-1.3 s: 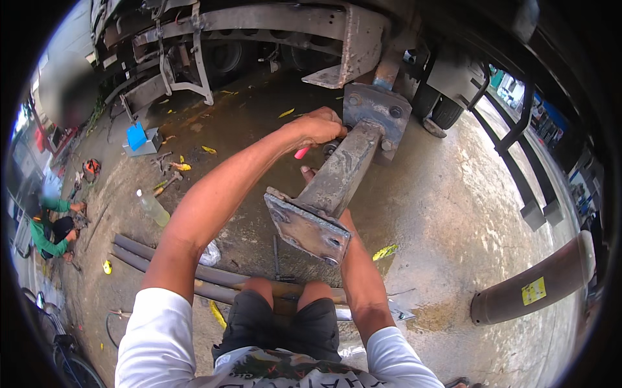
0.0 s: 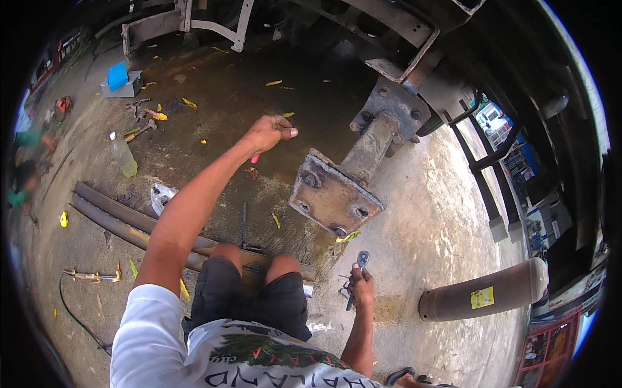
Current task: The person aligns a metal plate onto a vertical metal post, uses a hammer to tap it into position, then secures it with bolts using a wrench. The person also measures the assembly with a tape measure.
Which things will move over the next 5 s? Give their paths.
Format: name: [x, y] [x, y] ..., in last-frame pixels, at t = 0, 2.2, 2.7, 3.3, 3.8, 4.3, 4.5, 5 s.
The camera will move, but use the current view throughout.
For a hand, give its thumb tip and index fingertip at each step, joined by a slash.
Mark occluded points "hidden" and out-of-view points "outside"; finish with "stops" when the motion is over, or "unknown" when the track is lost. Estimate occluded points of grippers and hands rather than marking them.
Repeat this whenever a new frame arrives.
ratchet wrench: [355, 286] [194, 225] stops
small red marker: [256, 158] hidden hidden hidden [268, 217] [263, 218] hidden hidden
steel post with square end plate: [336, 196] [330, 197] [336, 193] [345, 184] stops
left hand: [294, 133]/[290, 130] [205, 232]/[201, 231] [256, 200]/[256, 195] [316, 179]/[302, 179] [314, 172]/[306, 172] [308, 181]/[310, 171] [312, 199]/[309, 178] [310, 202]/[311, 176]
right hand: [354, 264]/[352, 274] [384, 195]/[393, 177] [380, 192]/[387, 176] [393, 201]/[376, 181] [404, 203]/[368, 178] [398, 211]/[377, 184] [394, 213]/[373, 186] [393, 215]/[376, 188]

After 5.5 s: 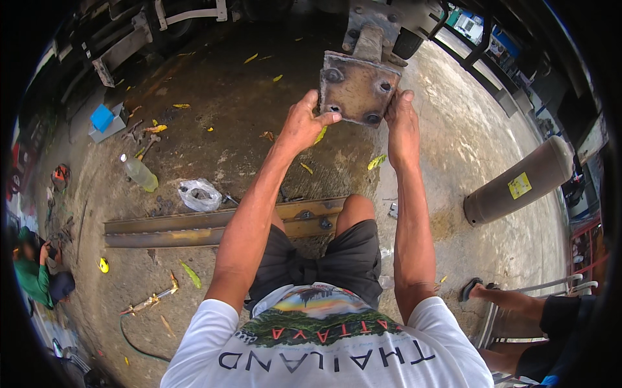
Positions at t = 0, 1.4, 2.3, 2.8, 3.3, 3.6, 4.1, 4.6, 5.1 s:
sledgehammer with black handle: hidden hidden hidden hidden [378, 296] [378, 296] [380, 292] [372, 300] [388, 289]
steel post with square end plate: [359, 90] [365, 89] [361, 87] [360, 89] [357, 88] [367, 89] [341, 87] [366, 85] [368, 80]
left hand: [337, 117]/[330, 99] [311, 181]/[304, 160] [247, 222]/[245, 221] [316, 125]/[303, 105] [332, 117]/[328, 101] [335, 113]/[330, 98] [310, 105]/[304, 96] [324, 119]/[317, 104] [333, 121]/[324, 103]
right hand: [411, 92]/[383, 87] [411, 88]/[403, 84] [395, 97]/[393, 87] [389, 101]/[389, 85] [387, 184]/[382, 182] [382, 258]/[381, 257] [366, 305]/[376, 303] [361, 314]/[372, 310] [380, 291]/[379, 295]

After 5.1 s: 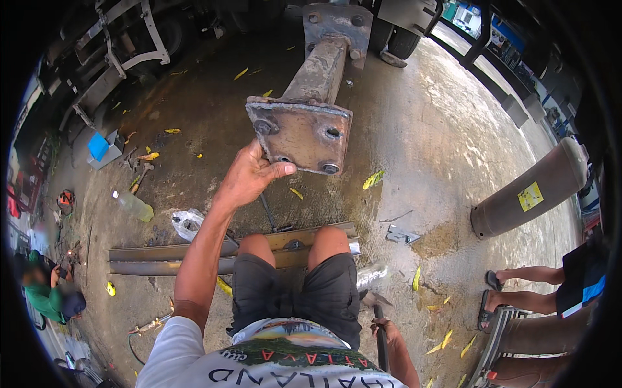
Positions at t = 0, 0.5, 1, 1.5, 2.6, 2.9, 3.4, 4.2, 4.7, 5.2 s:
sledgehammer with black handle: [379, 320] [382, 318] [386, 313] [396, 332] outside hidden [408, 63] [250, 58] hidden hidden
small red marker: hidden hidden hidden hidden hidden hidden hidden hidden [204, 2] [158, 302]
steel post with square end plate: [299, 136] [299, 106] [303, 124] [295, 127] stops
left hand: [292, 167]/[284, 142] [297, 189]/[282, 182] [299, 202]/[271, 179] [299, 194]/[277, 173] unknown
right hand: [375, 318]/[374, 322] [375, 315]/[377, 318] [374, 315]/[378, 315] [383, 339]/[388, 336] outside/[422, 372] [572, 319]/[567, 233] [339, 218]/[363, 232] [229, 225]/[258, 251] unknown

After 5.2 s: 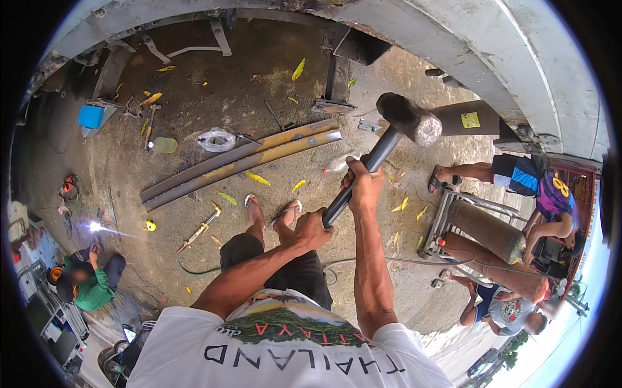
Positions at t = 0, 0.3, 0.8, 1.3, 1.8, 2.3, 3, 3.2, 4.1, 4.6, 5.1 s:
sledgehammer with black handle: [381, 152] [436, 230] [362, 151] [451, 265] [371, 142] [466, 298] [444, 227] [470, 299] [419, 240] [401, 173] [446, 286]
small red marker: [326, 180] [312, 198] [321, 187] [331, 175] [347, 161] [366, 146] [322, 200] [384, 173] [305, 203] [290, 193] [353, 195]
left hand: [330, 228]/[324, 217] [346, 222]/[344, 214] [328, 228]/[324, 221] [359, 209]/[361, 198] [322, 216]/[316, 206] [392, 197]/[396, 182] [345, 230]/[350, 219] [400, 217]/[405, 206] [332, 233]/[336, 219] [331, 209]/[331, 199] [367, 233]/[373, 224]
right hand: [348, 165]/[356, 174] [385, 208]/[397, 216] [345, 164]/[351, 169] [415, 219]/[422, 228] [350, 147]/[354, 153] [452, 243]/[455, 253] [418, 209]/[422, 215] [459, 250]/[460, 259] [391, 218]/[396, 225] [358, 166]/[365, 171] [431, 254]/[433, 260]

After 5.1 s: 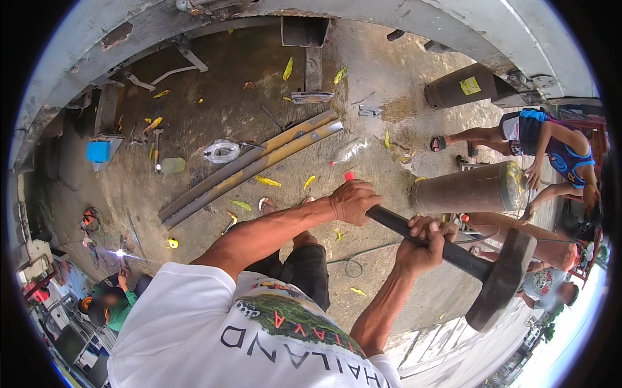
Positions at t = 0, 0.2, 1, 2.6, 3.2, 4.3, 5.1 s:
sledgehammer with black handle: [462, 260] [514, 325] [462, 268] [362, 237] [361, 213] hidden hidden
small red marker: [350, 177] [462, 121] [363, 178] hidden hidden hidden hidden
left hand: [372, 214]/[376, 204] [485, 193]/[481, 181] [381, 218]/[383, 209] [304, 118]/[284, 103] [299, 97]/[291, 89] [298, 94]/[291, 81] [299, 95]/[291, 84]
right hand: [437, 225]/[441, 233] [531, 298]/[522, 301] [441, 234]/[445, 239] [353, 239]/[356, 243] [355, 216]/[360, 209] [339, 210]/[345, 204] [337, 202]/[339, 200]

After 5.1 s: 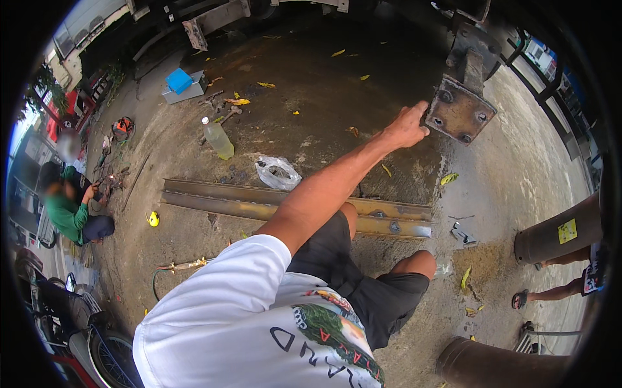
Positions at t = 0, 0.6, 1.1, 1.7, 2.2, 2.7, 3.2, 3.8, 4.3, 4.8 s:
sledgehammer with black handle: hidden [386, 332] [387, 329] [379, 339] [400, 329] [429, 229] [359, 283] [391, 220] [365, 276] [390, 224]
small red marker: hidden hidden hidden hidden hidden [377, 240] [345, 303] [378, 240] [350, 294] hidden
left hand: [427, 131]/[424, 112] [423, 130]/[422, 106] [425, 131]/[422, 109] [426, 123]/[423, 114] [425, 123]/[422, 115] [410, 192]/[404, 221] [362, 272]/[359, 277] [401, 212]/[395, 219] [370, 264]/[367, 270] [398, 223]/[392, 230]
right hand: [365, 326]/[369, 325] [350, 337]/[350, 334] [366, 339]/[360, 338] [385, 319]/[381, 322] [399, 316]/[400, 319] [418, 248]/[414, 245] [354, 270]/[356, 274] [387, 218]/[388, 218] [361, 266]/[362, 268] [385, 228]/[385, 230]

